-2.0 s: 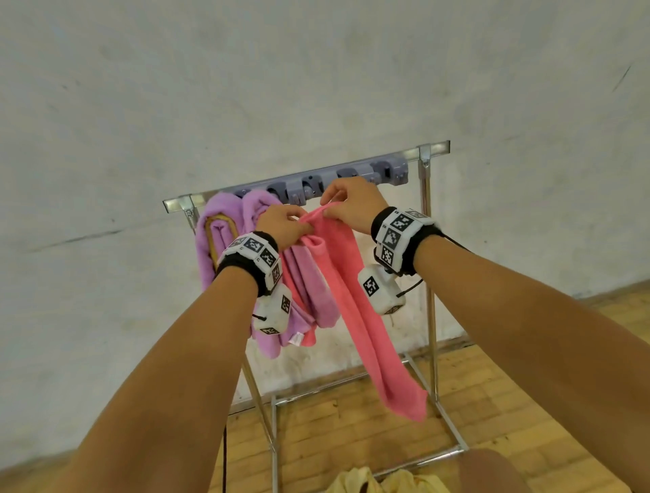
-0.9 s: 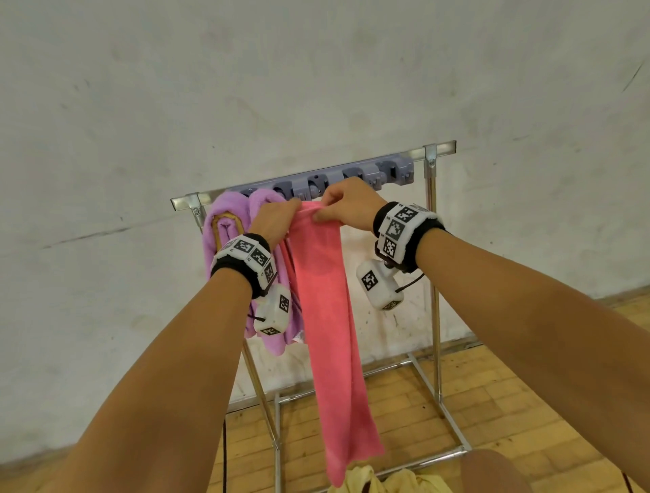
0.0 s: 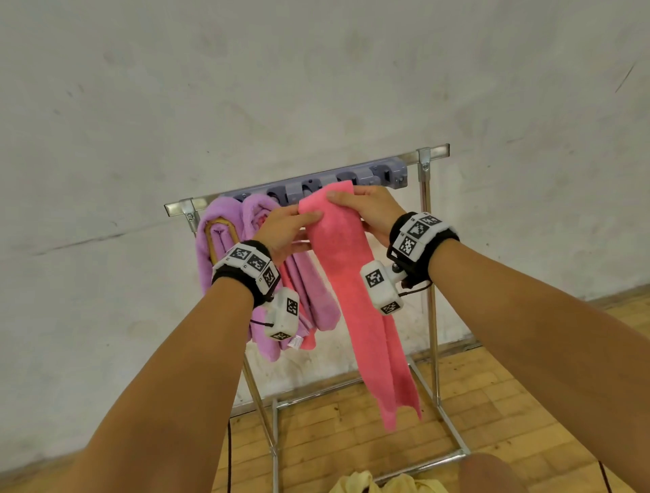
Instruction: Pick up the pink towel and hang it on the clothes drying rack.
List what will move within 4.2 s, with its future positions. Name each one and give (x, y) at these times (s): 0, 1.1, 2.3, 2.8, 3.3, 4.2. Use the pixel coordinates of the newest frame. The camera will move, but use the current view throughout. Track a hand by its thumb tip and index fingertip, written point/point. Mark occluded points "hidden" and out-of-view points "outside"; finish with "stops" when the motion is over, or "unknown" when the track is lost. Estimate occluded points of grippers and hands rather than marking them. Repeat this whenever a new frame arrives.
bright pink towel: (361, 300) (348, 286) (332, 287) (331, 277) (317, 264) (317, 271)
left hand: (321, 210)/(324, 209) (307, 207)/(306, 209) (305, 205)/(303, 194) (285, 218)/(291, 212) (284, 187)/(279, 184) (303, 194)/(298, 194)
right hand: (329, 195)/(328, 196) (326, 219)/(324, 215) (315, 213)/(313, 204) (312, 197)/(312, 194) (299, 203)/(309, 190) (308, 202)/(306, 203)

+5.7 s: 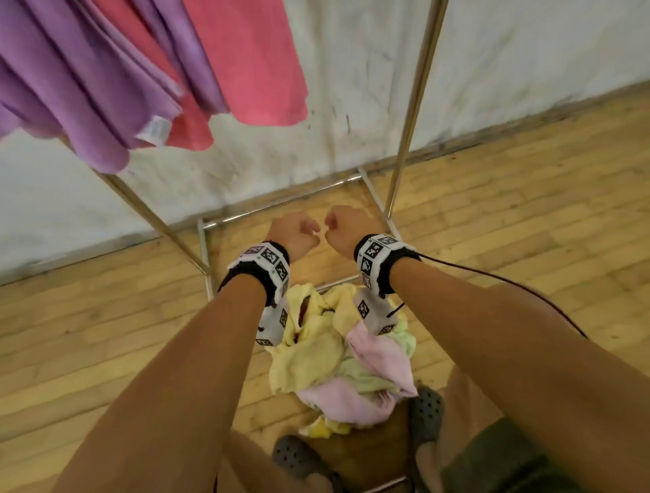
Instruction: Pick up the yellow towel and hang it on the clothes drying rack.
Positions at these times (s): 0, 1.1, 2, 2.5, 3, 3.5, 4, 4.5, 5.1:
yellow towel: (343, 305) (362, 296) (330, 293) (325, 319) (313, 293) (320, 299) (319, 306) (315, 304) (316, 298)
left hand: (316, 244)/(321, 234) (341, 312)/(339, 312) (306, 243)/(314, 250) (330, 271)/(324, 251) (305, 233)/(308, 232) (309, 253)/(315, 241) (307, 249)/(307, 239) (297, 245)/(297, 236) (289, 251)/(305, 244)
right hand: (332, 233)/(327, 225) (344, 311)/(343, 309) (352, 254)/(349, 253) (325, 241)/(327, 251) (332, 242)/(335, 253) (327, 232)/(319, 237) (313, 261)/(307, 240) (320, 258)/(307, 256) (331, 244)/(323, 240)

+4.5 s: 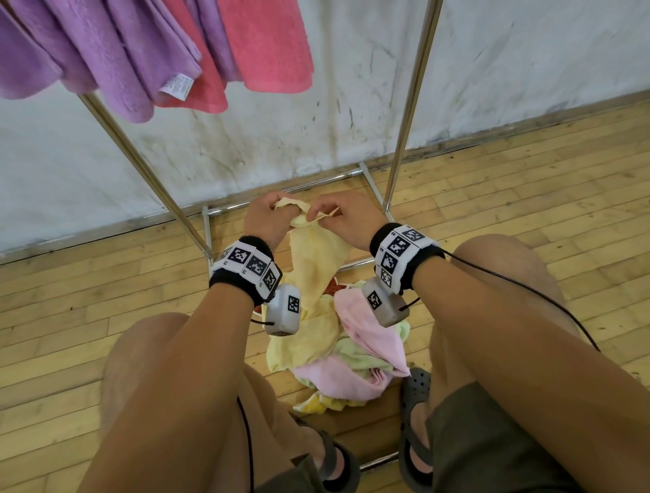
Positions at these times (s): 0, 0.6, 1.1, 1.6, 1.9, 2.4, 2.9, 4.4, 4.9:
yellow towel: (315, 259) (316, 256) (320, 261) (315, 262) (314, 263) (314, 268) (315, 261) outside outside
left hand: (300, 211)/(301, 200) (292, 216)/(308, 208) (327, 223)/(322, 207) (317, 216)/(305, 207) (317, 214)/(304, 207) (317, 225)/(316, 217) (319, 207)/(319, 210) outside outside
right hand: (321, 222)/(309, 219) (331, 211)/(324, 208) (332, 214)/(317, 202) (328, 220)/(330, 214) (331, 219)/(329, 218) (324, 223)/(330, 220) (327, 215)/(329, 214) outside outside

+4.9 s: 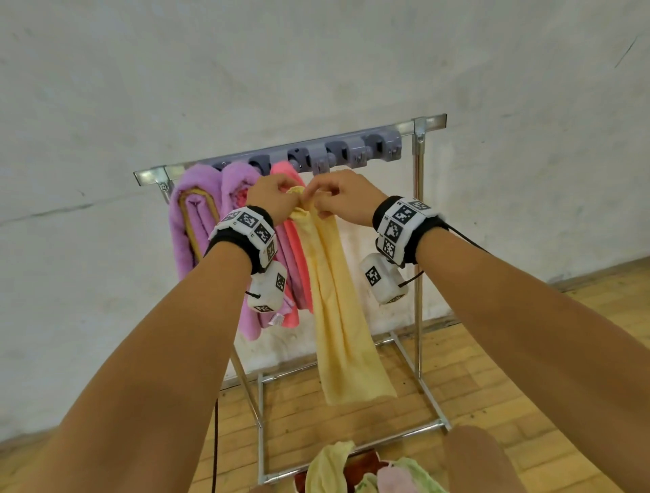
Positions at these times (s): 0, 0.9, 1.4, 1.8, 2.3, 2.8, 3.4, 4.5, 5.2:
yellow towel: (338, 300) (343, 306) (349, 283) (340, 274) (350, 295) (339, 280) (345, 275) (331, 241) (339, 267)
left hand: (297, 192)/(301, 188) (291, 182)/(292, 188) (307, 174)/(306, 169) (308, 173)/(309, 172) (312, 187)/(314, 185) (305, 180)/(305, 182) (314, 189)/(307, 178) (298, 190)/(300, 179) (285, 188)/(296, 172)
right hand: (315, 204)/(305, 204) (308, 184)/(312, 188) (313, 184)/(329, 178) (319, 170)/(322, 171) (318, 181)/(317, 172) (316, 194)/(315, 181) (317, 179)/(317, 173) (310, 170)/(323, 161) (307, 177)/(317, 161)

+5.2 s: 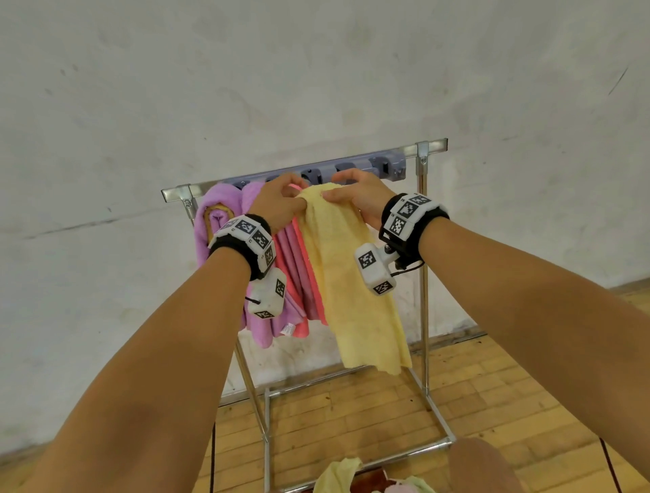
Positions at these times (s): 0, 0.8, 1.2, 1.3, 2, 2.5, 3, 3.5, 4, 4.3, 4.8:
yellow towel: (348, 276) (311, 231) (292, 224) (295, 234) (301, 238) (302, 243) (306, 254) (300, 252) (308, 252) (301, 250) (307, 257)
left hand: (301, 205)/(310, 191) (283, 167)/(286, 159) (272, 161)/(277, 153) (279, 178)/(281, 171) (279, 169)/(273, 162) (277, 184)/(278, 180) (283, 193)/(280, 193) (287, 220)/(280, 211) (287, 226)/(279, 201) (304, 216)/(284, 209) (303, 216)/(293, 199)
right hand: (320, 195)/(329, 181) (319, 168)/(319, 164) (320, 160)/(309, 153) (322, 171)/(312, 166) (316, 161)/(306, 155) (314, 192)/(309, 186) (296, 210)/(312, 182) (294, 213)/(312, 185) (312, 209)/(313, 185) (308, 220)/(314, 193) (312, 222)/(316, 196)

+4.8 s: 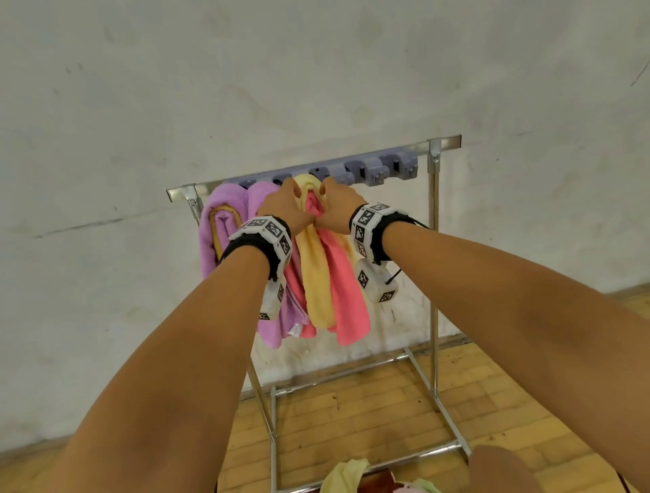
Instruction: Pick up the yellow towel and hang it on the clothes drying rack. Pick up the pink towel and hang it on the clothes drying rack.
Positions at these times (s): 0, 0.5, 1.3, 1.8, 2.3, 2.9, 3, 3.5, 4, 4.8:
yellow towel: (315, 259) (326, 336) stops
pale pink towel: (406, 490) (406, 490) (406, 490) outside (396, 485) (376, 463) (368, 462) (364, 448) (367, 440) (368, 444)
left hand: (310, 216)/(300, 199) (351, 317)/(351, 311) (385, 464)/(384, 463) outside (389, 477)/(386, 467) (369, 420)/(359, 416) (364, 409)/(355, 404) (356, 390)/(351, 373) (364, 387)/(363, 387) (365, 397)/(358, 380)
right hand: (319, 222)/(324, 195) (356, 317)/(360, 304) (390, 463)/(395, 461) outside (384, 470)/(390, 474) (371, 415)/(366, 406) (369, 409)/(363, 396) (367, 386)/(363, 382) (366, 383)/(366, 384) (372, 388)/(374, 385)

